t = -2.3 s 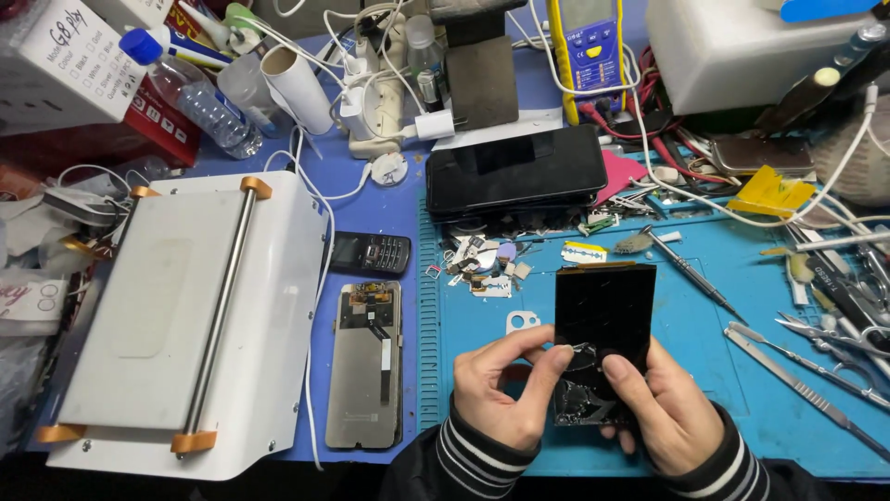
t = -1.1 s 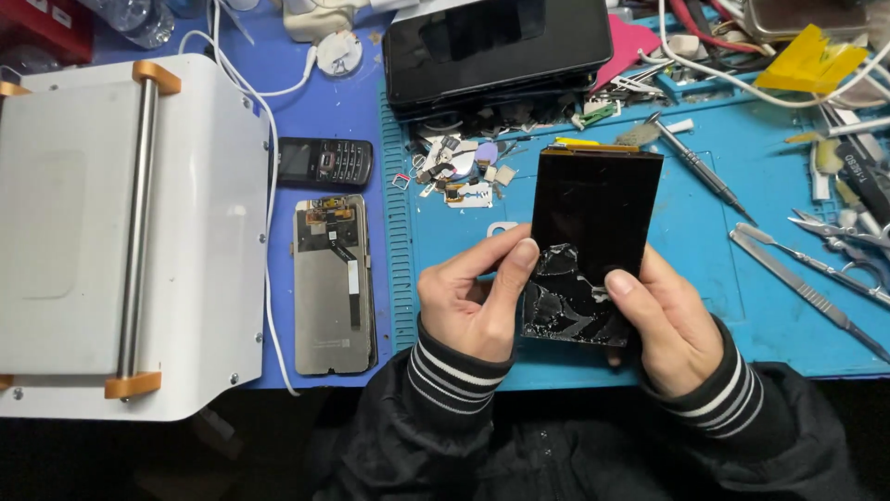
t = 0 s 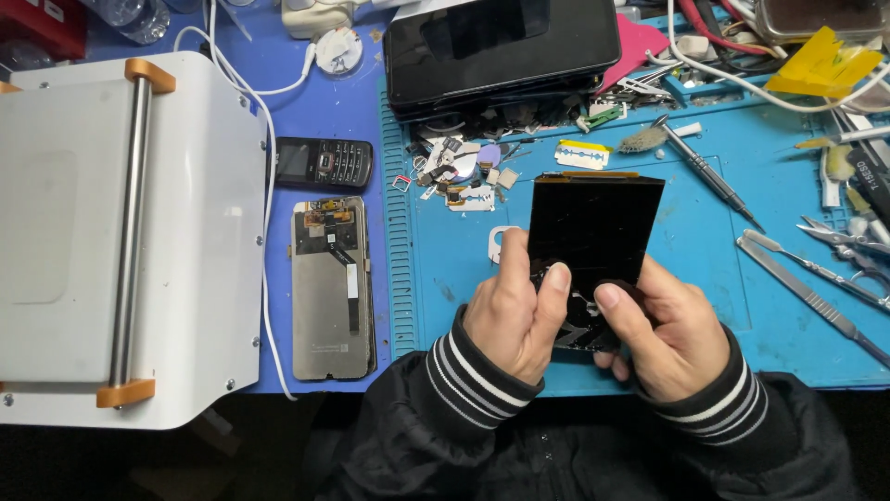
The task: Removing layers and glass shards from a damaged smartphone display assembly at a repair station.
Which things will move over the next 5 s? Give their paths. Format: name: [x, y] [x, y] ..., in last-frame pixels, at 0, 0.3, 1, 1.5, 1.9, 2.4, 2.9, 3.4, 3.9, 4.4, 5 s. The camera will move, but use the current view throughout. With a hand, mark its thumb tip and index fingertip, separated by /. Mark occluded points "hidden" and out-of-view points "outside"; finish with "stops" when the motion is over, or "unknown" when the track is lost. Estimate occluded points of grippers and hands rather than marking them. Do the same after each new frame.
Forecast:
cracked black smartphone display panel: [590, 262] [582, 263] [579, 267] [589, 269] [586, 267] [592, 273] [611, 268] [606, 279] [604, 276] [603, 269] [608, 269]
left hand: [559, 273]/[548, 253] [588, 275]/[544, 254] [592, 284]/[566, 242] [569, 281]/[571, 242] [579, 264]/[556, 250] [554, 277]/[550, 257] [612, 292]/[565, 257] [553, 298]/[542, 248] [567, 280]/[567, 253] [580, 272]/[578, 269] [614, 291]/[587, 261]
right hand: [607, 297]/[587, 253] [601, 303]/[582, 262] [606, 305]/[592, 244] [622, 303]/[604, 237] [611, 302]/[599, 240] [645, 298]/[610, 240] [610, 304]/[599, 285] [612, 302]/[601, 284] [613, 298]/[601, 278] [618, 291]/[603, 262] [624, 287]/[606, 267]

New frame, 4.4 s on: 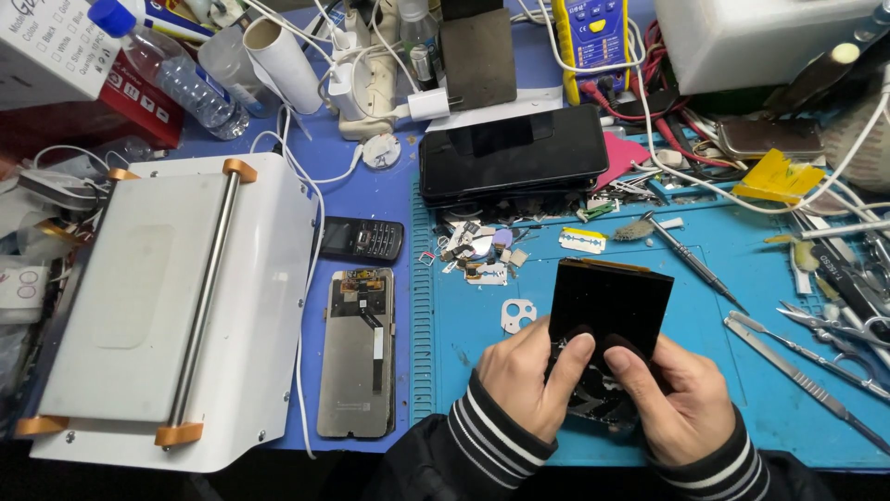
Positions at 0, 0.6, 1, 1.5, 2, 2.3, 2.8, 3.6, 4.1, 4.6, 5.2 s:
left hand: [582, 341]/[581, 339] [610, 357]/[589, 332] [566, 350]/[577, 310] [581, 349]/[588, 313] [602, 355]/[588, 330] [579, 355]/[589, 321] [590, 350]/[588, 362] [581, 353]/[592, 327] [601, 352]/[592, 334] [573, 363]/[589, 300] [567, 345]/[579, 314]
right hand: [619, 362]/[604, 335] [624, 359]/[607, 340] [624, 358]/[609, 337] [632, 358]/[606, 338] [626, 361]/[604, 341] [632, 354]/[610, 335] [631, 354]/[610, 330] [632, 354]/[614, 331] [627, 361]/[607, 348] [639, 353]/[621, 330] [637, 348]/[623, 321]

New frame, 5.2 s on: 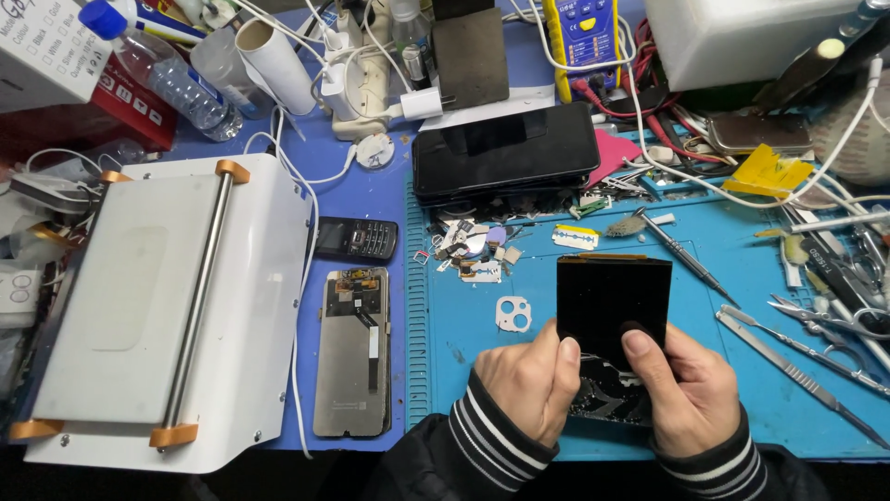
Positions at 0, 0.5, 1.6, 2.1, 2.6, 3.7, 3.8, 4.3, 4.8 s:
cracked black smartphone display panel: [610, 338] [644, 327] [639, 325] [610, 338] [605, 343] [612, 332] [613, 332] [609, 334] [617, 331]
left hand: [564, 341]/[576, 310] [560, 333]/[568, 354] [567, 330]/[572, 332] [572, 336]/[560, 363] [588, 344]/[548, 376] [576, 339]/[572, 358] [572, 341]/[576, 353] [582, 340]/[553, 372] [565, 337]/[574, 350]
right hand: [634, 344]/[620, 318] [667, 332]/[646, 330] [661, 336]/[645, 318] [635, 343]/[622, 317] [628, 350]/[612, 326] [637, 338]/[628, 316] [638, 338]/[630, 318] [631, 342]/[624, 312] [639, 338]/[636, 306]

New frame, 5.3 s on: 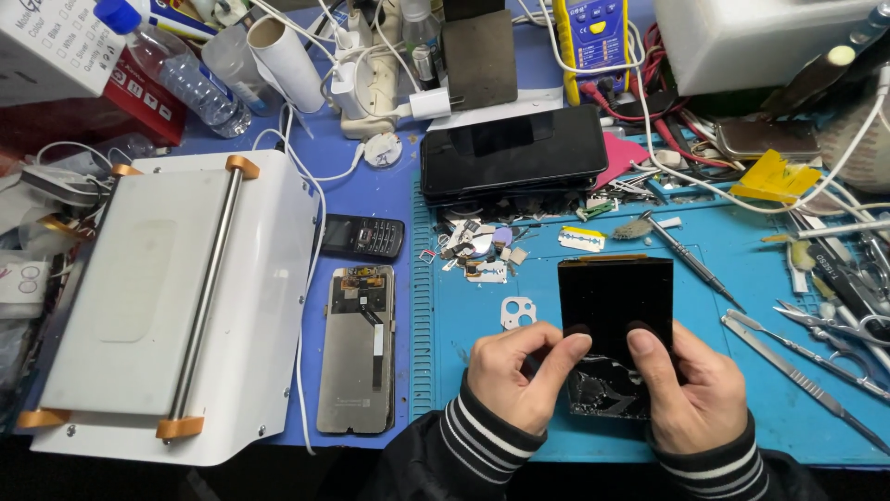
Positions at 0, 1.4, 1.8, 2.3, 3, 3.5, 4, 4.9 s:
cracked black smartphone display panel: [615, 335] [702, 316] [695, 319] [673, 325] [684, 328] [660, 326] [625, 338] [630, 339]
left hand: [584, 343]/[567, 371] [567, 337]/[578, 322] [596, 373]/[596, 314] [589, 361]/[590, 335] [601, 370]/[605, 360] [571, 334]/[572, 303] [589, 368]/[583, 368] [597, 370]/[593, 371]
right hand: [638, 342]/[628, 315] [728, 325]/[707, 310] [718, 328]/[700, 312] [692, 336]/[681, 319] [700, 341]/[684, 323] [677, 343]/[663, 324] [645, 341]/[635, 323] [656, 346]/[642, 338]

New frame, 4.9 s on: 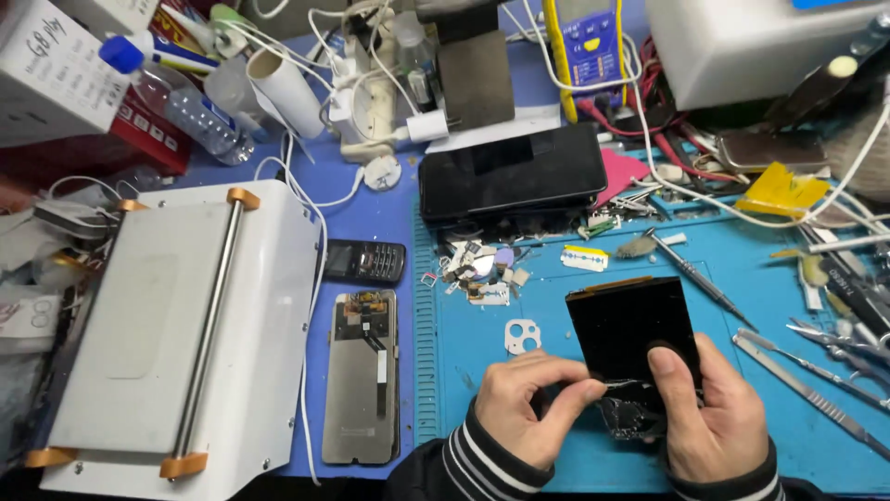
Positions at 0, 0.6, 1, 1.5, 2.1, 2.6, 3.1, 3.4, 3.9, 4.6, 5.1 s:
left hand: [598, 389]/[594, 390] [594, 388]/[588, 390] [597, 384]/[580, 397] [596, 399]/[593, 390] [604, 396]/[578, 412] [598, 382]/[583, 401] [602, 412]/[591, 416] [600, 390]/[577, 414] [601, 412]/[589, 413] [603, 409]/[593, 410] [599, 392]/[586, 407]
right hand: [658, 363]/[644, 354] [648, 359]/[635, 351] [646, 367]/[634, 347] [650, 365]/[637, 353] [647, 364]/[636, 367] [651, 367]/[634, 335] [654, 367]/[638, 350] [643, 374]/[630, 349] [652, 363]/[636, 342] [649, 366]/[634, 347] [644, 371]/[629, 349]

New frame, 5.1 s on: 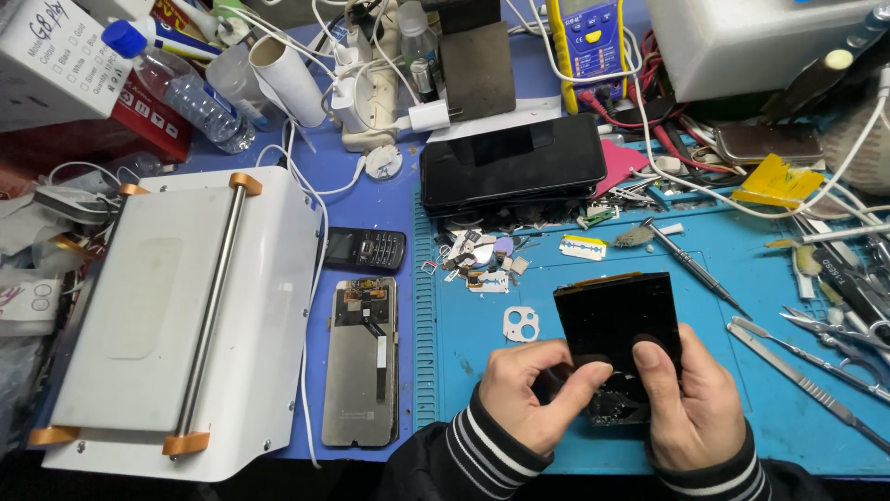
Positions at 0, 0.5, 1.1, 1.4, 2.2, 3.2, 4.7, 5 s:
cracked black smartphone display panel: [620, 348] [634, 336] [633, 338] [628, 330] [620, 338] [629, 337] [639, 331] [623, 342]
left hand: [601, 375]/[587, 390] [590, 373]/[598, 365] [591, 381]/[588, 382] [582, 354]/[578, 365] [599, 376]/[572, 383] [595, 370]/[581, 382] [589, 365]/[591, 349] [601, 369]/[568, 380]
right hand: [645, 355]/[630, 334] [656, 341]/[645, 308] [637, 353]/[641, 315] [635, 351]/[637, 300] [628, 364]/[626, 315] [637, 358]/[629, 323] [649, 354]/[648, 310] [635, 366]/[631, 326]

